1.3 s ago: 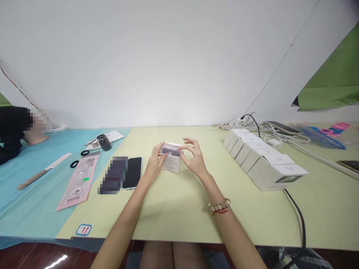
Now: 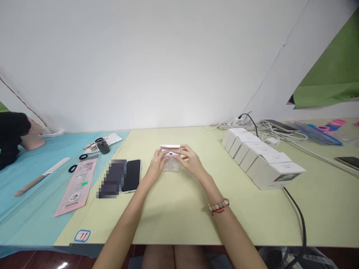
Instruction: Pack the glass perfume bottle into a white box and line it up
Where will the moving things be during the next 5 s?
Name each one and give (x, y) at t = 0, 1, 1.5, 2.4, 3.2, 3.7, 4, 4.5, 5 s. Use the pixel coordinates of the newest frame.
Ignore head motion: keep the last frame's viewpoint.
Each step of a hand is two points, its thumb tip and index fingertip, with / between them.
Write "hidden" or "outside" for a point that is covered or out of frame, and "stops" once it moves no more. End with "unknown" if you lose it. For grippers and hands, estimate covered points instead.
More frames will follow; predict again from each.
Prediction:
white perfume box: (171, 158) (173, 160) (170, 163) (170, 167) (171, 164) (170, 167) (170, 165) (170, 162) (167, 160)
left hand: (167, 158)/(170, 151) (170, 160)/(171, 153) (166, 158)/(166, 153) (167, 161)/(167, 157) (173, 166)/(170, 159) (171, 165)/(160, 155) (172, 165)/(167, 154) (172, 166)/(164, 159) (165, 157)/(167, 151)
right hand: (176, 157)/(172, 151) (179, 151)/(178, 146) (178, 152)/(182, 148) (177, 155)/(180, 158) (176, 155)/(178, 144) (175, 156)/(171, 152) (177, 152)/(173, 148) (173, 162)/(170, 158) (169, 154)/(167, 151)

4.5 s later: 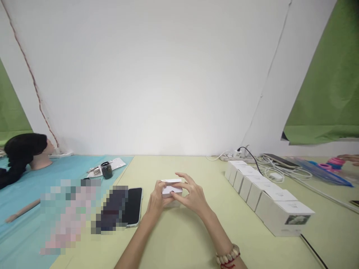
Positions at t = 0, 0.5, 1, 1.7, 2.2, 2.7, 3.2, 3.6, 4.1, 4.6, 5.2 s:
left hand: (175, 197)/(166, 188) (167, 186)/(169, 180) (165, 185)/(168, 181) (166, 187)/(170, 184) (166, 187)/(165, 184) (164, 185)/(168, 182) (168, 190)/(169, 186) (170, 191)/(170, 186) (168, 188)/(166, 184) (165, 185)/(165, 185) (165, 186)/(163, 181)
right hand: (175, 193)/(173, 188) (171, 183)/(170, 180) (174, 186)/(176, 178) (178, 179)/(174, 178) (175, 183)/(171, 181) (175, 185)/(170, 182) (175, 185)/(171, 182) (173, 187)/(169, 185) (174, 185)/(169, 182) stops

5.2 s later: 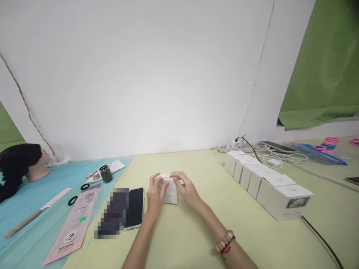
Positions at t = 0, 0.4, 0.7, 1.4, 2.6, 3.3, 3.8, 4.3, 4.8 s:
white perfume box: (169, 190) (170, 191) (170, 189) (170, 187) (170, 187) (192, 201) (311, 225) (302, 216) (294, 211)
left hand: (165, 184)/(163, 179) (170, 187)/(168, 182) (169, 186)/(169, 181) (167, 184)/(169, 180) (168, 184)/(165, 177) (179, 195)/(174, 181) (184, 201)/(184, 189) (187, 204)/(187, 196) (187, 206)/(187, 200)
right hand: (175, 179)/(170, 177) (173, 180)/(169, 178) (174, 180)/(171, 178) (171, 174)/(169, 174) (172, 183)/(168, 179) (201, 221)/(195, 189) (299, 233)/(315, 216) (282, 217)/(326, 206) (274, 212)/(311, 206)

